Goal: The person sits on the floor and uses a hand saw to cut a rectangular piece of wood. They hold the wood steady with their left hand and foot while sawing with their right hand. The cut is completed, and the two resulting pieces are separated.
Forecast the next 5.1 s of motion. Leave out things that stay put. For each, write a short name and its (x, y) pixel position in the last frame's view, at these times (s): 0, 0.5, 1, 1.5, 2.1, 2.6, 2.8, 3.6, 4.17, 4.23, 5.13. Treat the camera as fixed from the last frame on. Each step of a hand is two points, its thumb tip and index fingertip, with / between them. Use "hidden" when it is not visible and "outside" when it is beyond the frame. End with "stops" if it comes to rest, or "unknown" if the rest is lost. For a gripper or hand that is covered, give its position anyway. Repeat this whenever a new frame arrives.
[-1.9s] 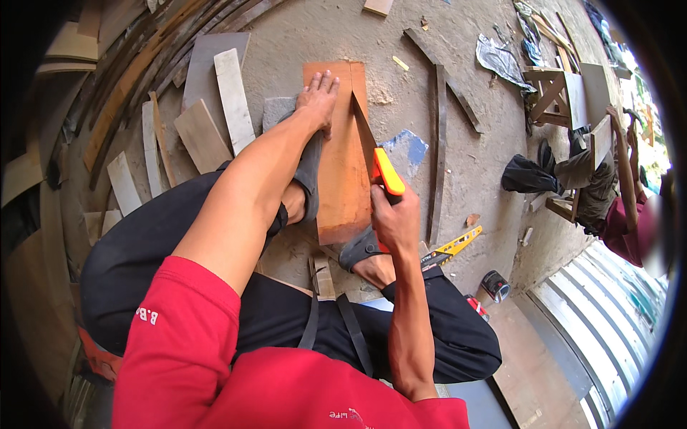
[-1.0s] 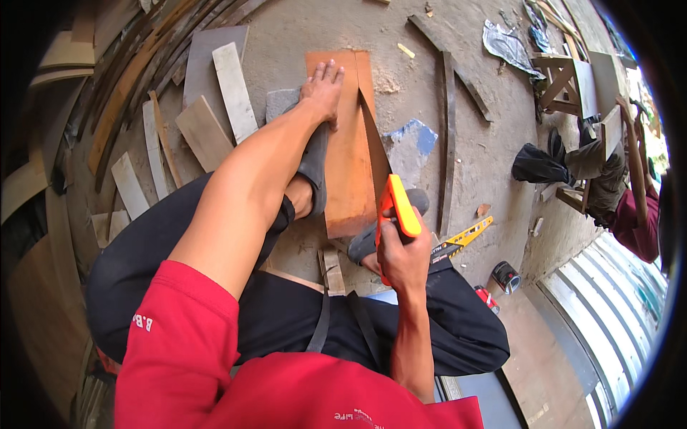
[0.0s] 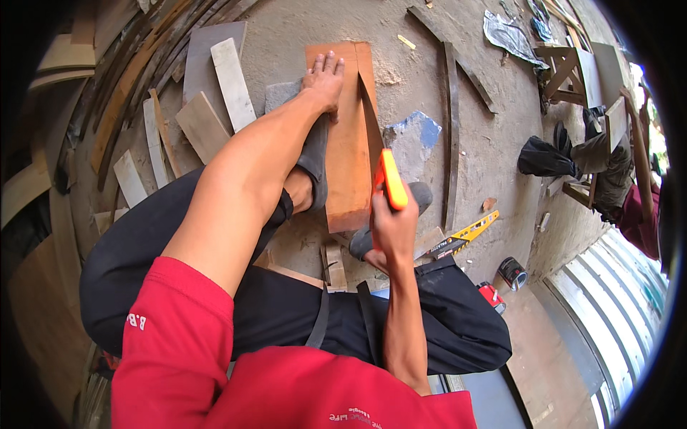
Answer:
hand saw with orange and yellow handle: (384, 157) (386, 186) (383, 155) (389, 198) (384, 151) (388, 186) (383, 149) (365, 152) (386, 169) (382, 180) (389, 165)
right hand: (378, 200)/(379, 198) (378, 213)/(379, 214) (376, 196)/(377, 195) (376, 233)/(377, 231) (376, 194)/(377, 194) (376, 218)/(377, 215) (371, 183)/(373, 179) (352, 193)/(362, 186) (372, 204)/(377, 200) (372, 221)/(376, 218) (377, 204)/(380, 202)

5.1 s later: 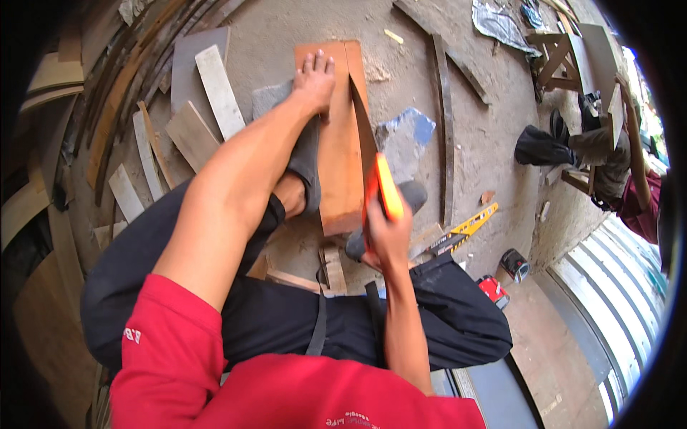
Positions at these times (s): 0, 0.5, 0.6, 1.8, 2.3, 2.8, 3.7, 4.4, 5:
hand saw with orange and yellow handle: (379, 162) (374, 155) (376, 191) (375, 178) (376, 159) (382, 205) (377, 147) (370, 150) (377, 189)
right hand: (370, 203)/(372, 201) (364, 198)/(366, 196) (368, 226)/(368, 224) (367, 210)/(367, 209) (366, 198)/(366, 198) (373, 232)/(372, 228) (370, 192)/(374, 195) (358, 198)/(361, 199) (368, 224)/(368, 224)

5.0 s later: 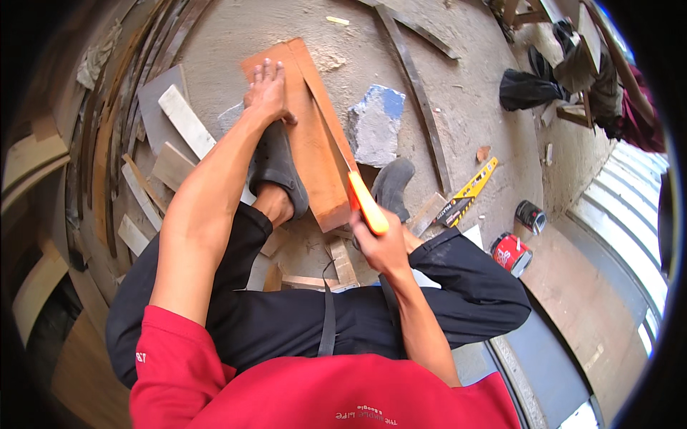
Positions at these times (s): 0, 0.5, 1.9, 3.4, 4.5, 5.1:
hand saw with orange and yellow handle: (353, 177) (346, 149) (364, 189) (346, 162) (370, 213) (344, 162)
right hand: (352, 214)/(354, 214) (350, 198)/(352, 199) (365, 232)/(364, 234) (348, 212)/(348, 214) (368, 245)/(369, 245) (348, 212)/(352, 214)

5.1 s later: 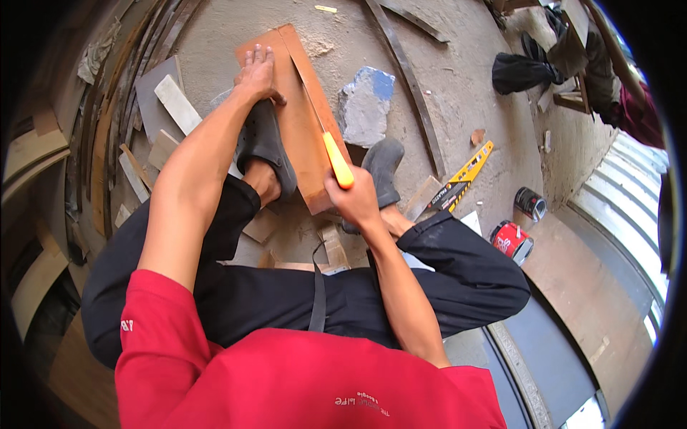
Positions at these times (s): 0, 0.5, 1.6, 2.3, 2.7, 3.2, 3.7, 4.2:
hand saw with orange and yellow handle: (327, 138) (434, 233) (367, 171) (360, 169) (350, 163) (362, 168) (325, 127) (326, 126)
left hand: (276, 104)/(265, 50) (289, 62)/(260, 41) (278, 108)/(265, 69) unknown
right hand: (332, 187)/(337, 190) (425, 287)/(420, 286) (376, 213)/(378, 203) (368, 209)/(372, 195) (360, 202)/(377, 171) (368, 198)/(375, 172) (341, 170)/(346, 144) (340, 165)/(343, 139)

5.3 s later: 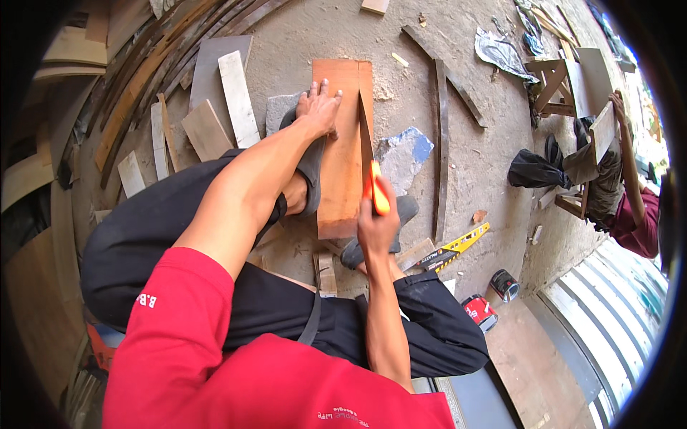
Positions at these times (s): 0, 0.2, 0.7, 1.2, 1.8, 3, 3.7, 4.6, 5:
hand saw with orange and yellow handle: (374, 165) (375, 188) (374, 171) (373, 200) (370, 213) (371, 181) (371, 181) (377, 198) (376, 220)
right hand: (369, 203)/(380, 184) (370, 215)/(381, 196) (370, 209)/(380, 188) (369, 226)/(381, 205) (364, 244)/(376, 223) (363, 218)/(376, 196) (368, 216)/(379, 195) (372, 233)/(382, 211) (369, 250)/(379, 228)

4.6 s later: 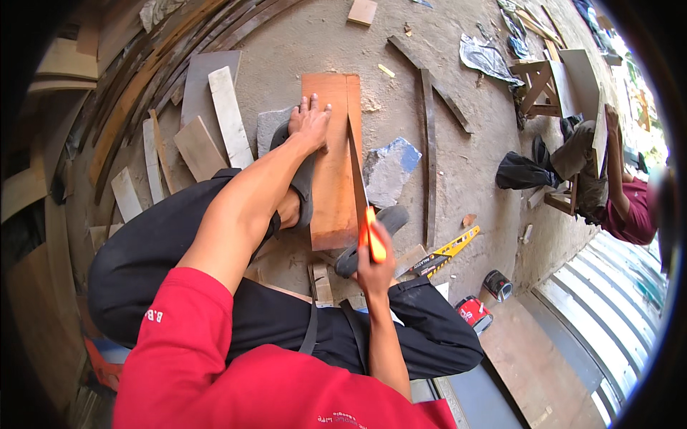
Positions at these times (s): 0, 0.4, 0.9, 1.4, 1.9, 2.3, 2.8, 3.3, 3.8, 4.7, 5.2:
hand saw with orange and yellow handle: (368, 210) (368, 231) (366, 199) (367, 215) (371, 228) (365, 203) (370, 226) (369, 220) (369, 204) (368, 212) (368, 218)
right hand: (364, 243)/(374, 223) (362, 260)/(372, 238) (362, 231)/(372, 209) (362, 250)/(374, 227) (366, 257)/(375, 236) (362, 238)/(371, 216) (364, 254)/(375, 233) (363, 250)/(374, 227) (365, 242)/(374, 221) (364, 244)/(374, 222) (366, 257)/(376, 235)

